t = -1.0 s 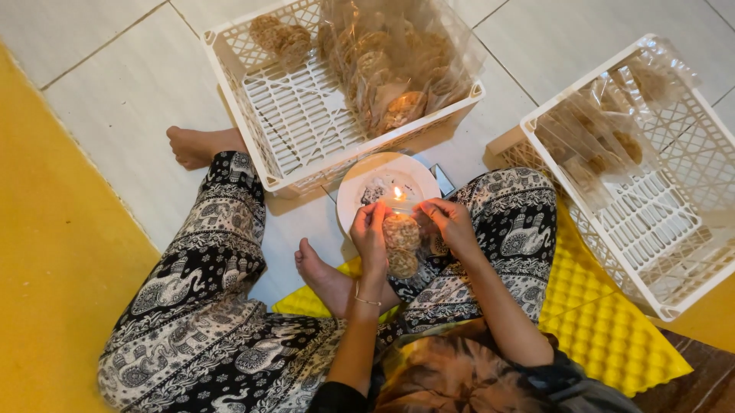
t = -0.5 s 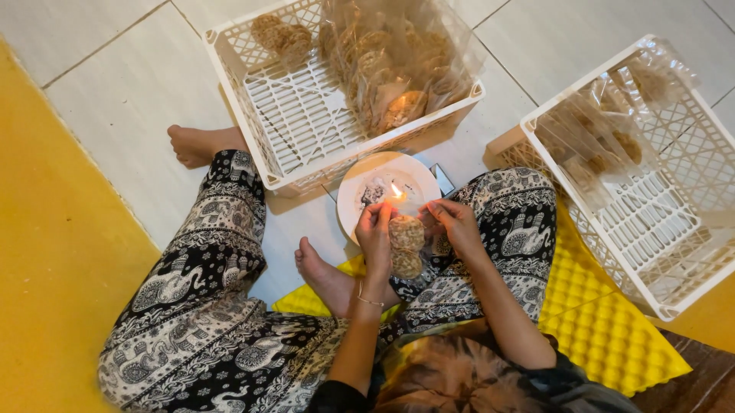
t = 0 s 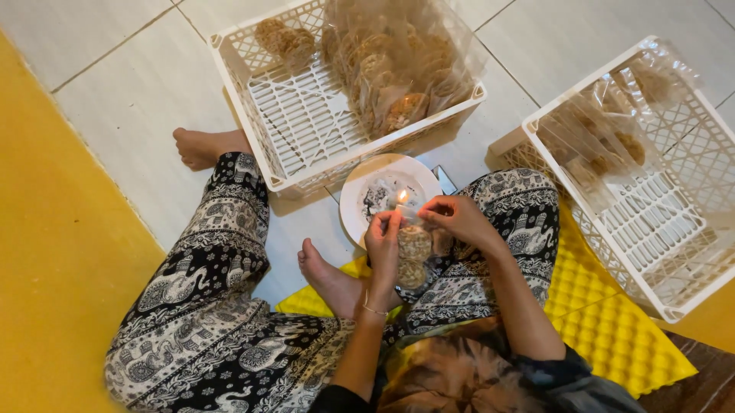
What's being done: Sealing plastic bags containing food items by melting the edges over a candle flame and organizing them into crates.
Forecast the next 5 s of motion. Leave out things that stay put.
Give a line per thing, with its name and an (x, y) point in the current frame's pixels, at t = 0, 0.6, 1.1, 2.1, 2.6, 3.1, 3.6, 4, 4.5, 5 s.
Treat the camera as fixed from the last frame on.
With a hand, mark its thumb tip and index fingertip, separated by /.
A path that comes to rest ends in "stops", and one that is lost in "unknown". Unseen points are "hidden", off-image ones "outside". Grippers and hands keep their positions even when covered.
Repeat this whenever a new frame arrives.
right hand: (419, 217)/(416, 216) (414, 213)/(415, 213) (417, 212)/(418, 215) (420, 209)/(421, 218) (429, 207)/(426, 216) (426, 219)/(424, 223) (418, 218)/(418, 218) (413, 219)/(415, 217) (415, 215)/(416, 215) (424, 219)/(423, 195)

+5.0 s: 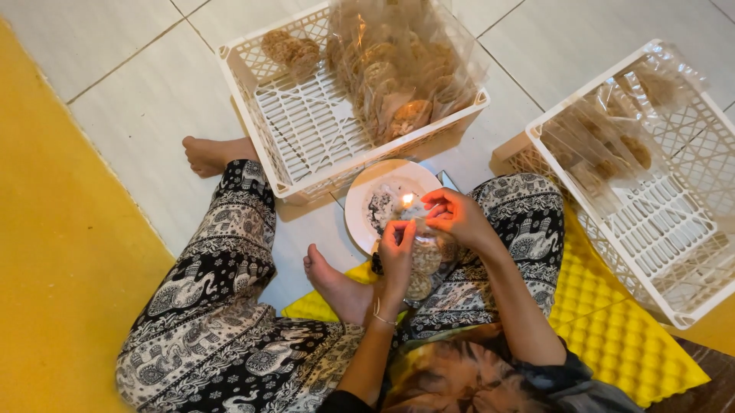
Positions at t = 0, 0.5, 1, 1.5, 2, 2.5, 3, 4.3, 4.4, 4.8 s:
clear plastic bag of round crackers: (426, 258) (424, 258) (414, 253) (413, 248) (414, 249) (417, 250) (419, 252) (434, 267) stops
left hand: (413, 223)/(415, 230) (407, 223)/(408, 228) (393, 216)/(396, 220) (393, 210)/(396, 215) (397, 211)/(400, 215) (400, 212)/(402, 217) (404, 212)/(406, 219) (432, 224)/(434, 233) stops
right hand: (427, 224)/(425, 200) (422, 225)/(419, 209) (419, 222)/(418, 224) (419, 218)/(419, 226) (424, 217)/(425, 226) (427, 218)/(428, 226) (431, 219)/(431, 227) (434, 222)/(435, 234) (432, 224)/(434, 235) (435, 222)/(441, 236)

